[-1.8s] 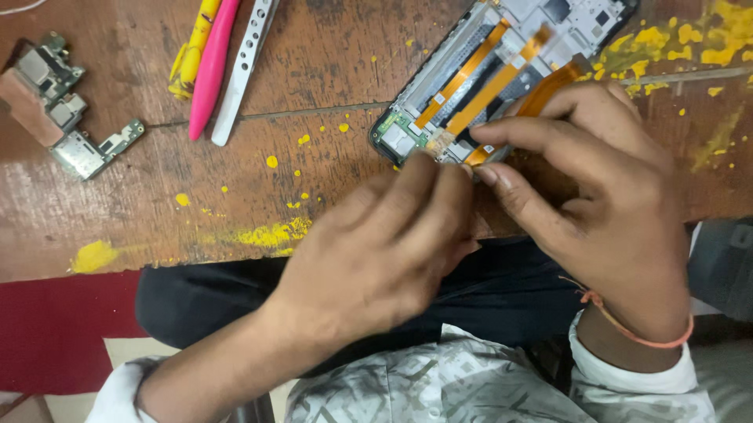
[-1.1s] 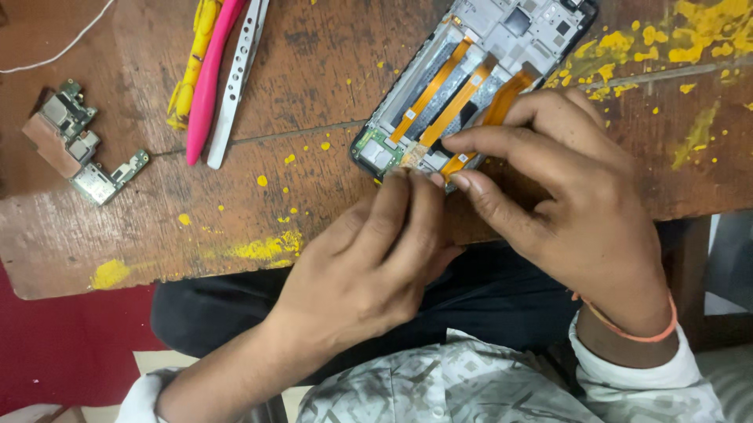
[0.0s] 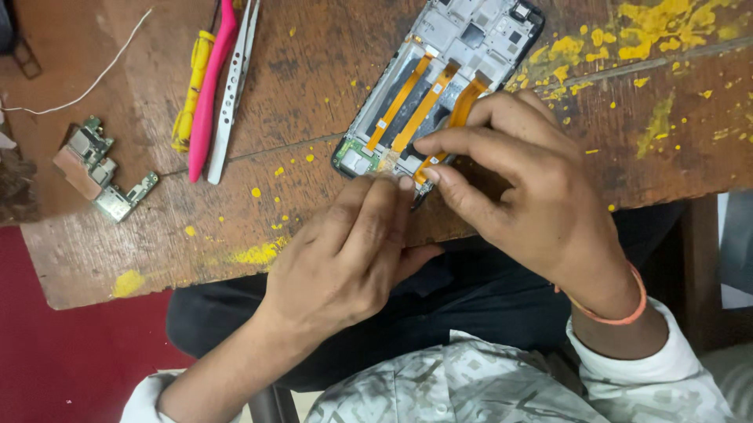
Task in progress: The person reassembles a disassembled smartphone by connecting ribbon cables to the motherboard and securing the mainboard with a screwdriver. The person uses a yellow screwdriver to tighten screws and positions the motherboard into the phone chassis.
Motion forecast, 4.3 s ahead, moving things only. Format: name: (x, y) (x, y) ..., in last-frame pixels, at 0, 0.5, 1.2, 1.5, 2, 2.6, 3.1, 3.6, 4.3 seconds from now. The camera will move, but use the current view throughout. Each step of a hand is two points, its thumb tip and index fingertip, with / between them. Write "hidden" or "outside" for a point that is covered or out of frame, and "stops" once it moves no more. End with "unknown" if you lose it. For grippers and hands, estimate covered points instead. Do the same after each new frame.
yellow screwdriver: (196, 78) (196, 78) (196, 78) (196, 78) (196, 78) (190, 51) (317, 189) (386, 219) (390, 226)
bent orange ribbon cable: (460, 114) (452, 110) (440, 109) (450, 111) (465, 118) (469, 116) (463, 117) stops
left hand: (428, 240)/(398, 181) (428, 236)/(407, 181) (432, 243)/(406, 197) (431, 250)/(406, 185) (113, 146)/(75, 99) (220, 104)/(164, 88) (361, 211)/(351, 183) (414, 216)/(399, 194) (423, 216)/(405, 201)
right hand: (434, 172)/(426, 139) (438, 175)/(431, 142) (432, 163)/(419, 138) (434, 175)/(427, 139) (446, 178)/(433, 141) (441, 185)/(434, 143) (442, 185)/(434, 141) (444, 179)/(429, 139) (440, 176)/(431, 138)

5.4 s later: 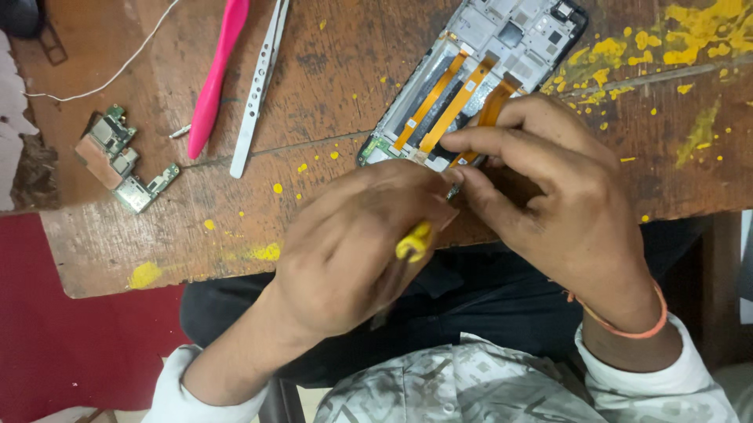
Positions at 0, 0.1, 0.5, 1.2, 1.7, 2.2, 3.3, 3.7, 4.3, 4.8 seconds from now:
yellow screwdriver: (412, 247) (423, 235) (425, 236) (414, 247) (409, 227) (412, 251) (408, 248) (328, 167) (401, 187) (434, 253)
bent orange ribbon cable: (487, 116) (486, 116) (485, 117) (485, 117) (481, 117) (486, 116) (490, 115) (553, 176) (489, 246) (482, 256)
left hand: (438, 220)/(434, 203) (428, 222)/(436, 202) (435, 223)/(440, 198) (454, 219)/(438, 204) (440, 208)/(423, 201) (440, 231)/(428, 208) (439, 225)/(427, 208) (359, 186)/(253, 101) (446, 262)/(441, 227) (452, 283)/(453, 262)
right hand: (463, 177)/(455, 134) (462, 175)/(456, 134) (460, 176)/(454, 135) (460, 175)/(457, 136) (462, 174)/(452, 137) (459, 171)/(455, 134) (465, 167)/(459, 131) (546, 210)/(539, 184) (505, 255)/(496, 220) (507, 232)/(507, 231)

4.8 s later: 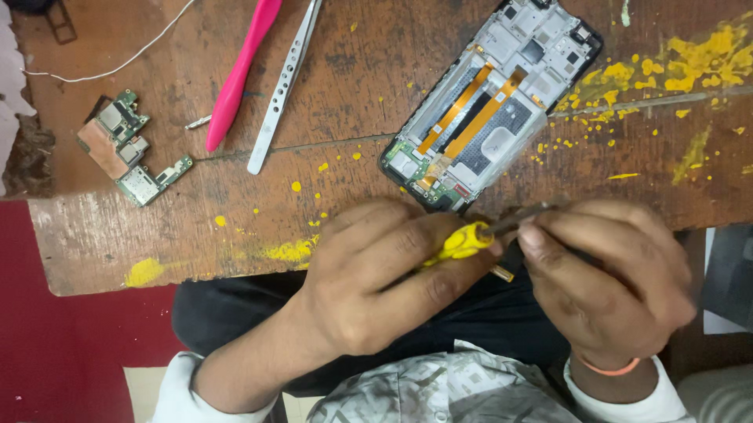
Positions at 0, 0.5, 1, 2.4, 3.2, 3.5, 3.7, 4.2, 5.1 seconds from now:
yellow screwdriver: (466, 241) (466, 235) (385, 143) (418, 144) (418, 142) (417, 144) (418, 143) (431, 152) (430, 159)
bent orange ribbon cable: (506, 247) (506, 242) (541, 183) (505, 143) (503, 142) (511, 134) (512, 131) (505, 132) (500, 131)
left hand: (479, 271)/(486, 249) (476, 261)/(488, 238) (385, 207)/(420, 154) (420, 206)/(427, 168) (420, 206)/(422, 168) (421, 204)/(426, 166) (423, 204)/(425, 169) (444, 210)/(447, 168) (454, 227)/(451, 178)
right hand: (523, 229)/(528, 226) (527, 221)/(525, 227) (500, 195)/(509, 179) (498, 181)/(517, 170) (491, 180)/(508, 163) (539, 151)/(533, 129) (557, 127)/(542, 108) (557, 113)/(556, 102) (551, 132)/(549, 80)

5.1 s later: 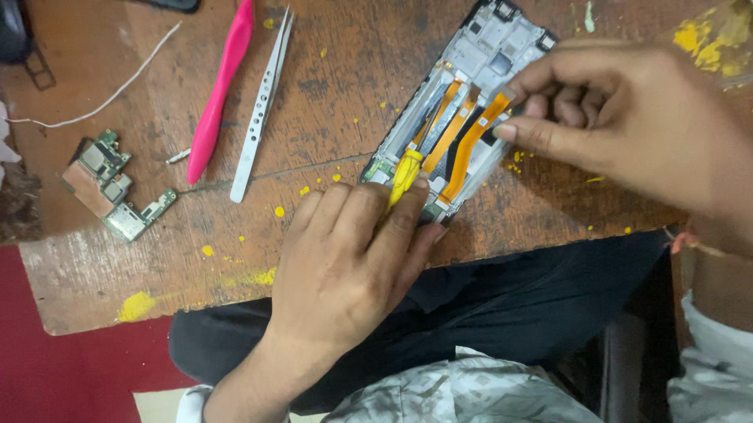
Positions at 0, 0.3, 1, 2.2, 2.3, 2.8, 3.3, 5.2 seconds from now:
yellow screwdriver: (406, 175) (339, 158) (296, 114) (339, 61) stops
left hand: (431, 236)/(420, 190) (397, 219)/(370, 168) (366, 233)/(328, 141) (459, 230)/(470, 179) (502, 264)/(510, 208) (490, 227)/(499, 173) (481, 235)/(519, 193) unknown
right hand: (514, 138)/(506, 92) (520, 216)/(514, 175) (510, 262)/(529, 235) (369, 335)/(354, 266) (371, 297)/(353, 253) (387, 297)/(375, 256) (481, 186)/(489, 145) (390, 307)/(353, 270)

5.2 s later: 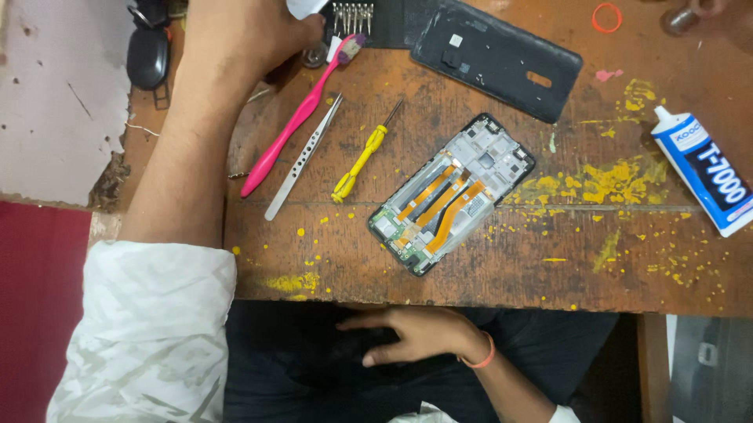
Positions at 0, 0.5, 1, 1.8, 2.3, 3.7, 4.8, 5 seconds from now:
bent orange ribbon cable: (451, 215) (451, 215) (451, 215) (467, 214) (450, 244) (456, 263) (475, 229) (464, 225)
open smartphone chassis: (451, 194) (451, 194) (451, 194) (451, 194) (451, 194) (462, 211) (444, 210) (430, 212)
yellow-edged phone battery: hidden outside (412, 106) (665, 220) (601, 235) (587, 238) stops
green motherboard with copper shield: (214, 185) (214, 185) (214, 185) (214, 185) (214, 185) hidden (199, 207) (185, 195)
right hand: (366, 364)/(341, 325) (446, 421)/(399, 374) (517, 183)/(549, 102) (681, 241)/(703, 210) (636, 244)/(650, 207) (461, 298)/(447, 248) (464, 267)/(461, 235) (448, 272)/(439, 242)

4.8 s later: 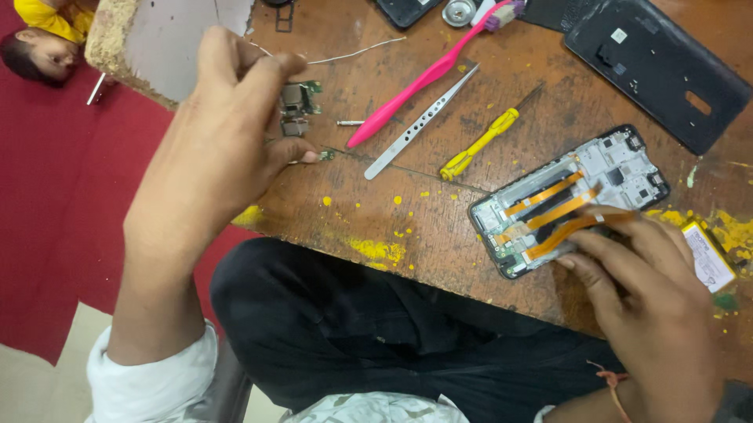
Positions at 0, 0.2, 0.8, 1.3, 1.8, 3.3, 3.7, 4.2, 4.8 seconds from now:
bent orange ribbon cable: (566, 229) (562, 222) hidden hidden hidden (618, 201) hidden hidden hidden
open smartphone chassis: (568, 201) (562, 198) (624, 226) (622, 190) stops
green motherboard with copper shield: (296, 115) (299, 97) (719, 185) (647, 227) (647, 227) (745, 214) outside outside (743, 209)
left hand: (313, 156)/(296, 66) (323, 129)/(298, 62) (709, 216)/outside (656, 226)/(706, 147) (639, 240)/(675, 184) (667, 228)/(698, 162) (585, 207)/(648, 181) (602, 196)/(611, 166) (646, 251)/(659, 204)
right hand: (568, 265)/(580, 232) (552, 265)/(558, 232) (571, 275)/(584, 236) (649, 259)/(665, 229) (668, 255)/(680, 229) outside outside outside (724, 272)/(732, 267)

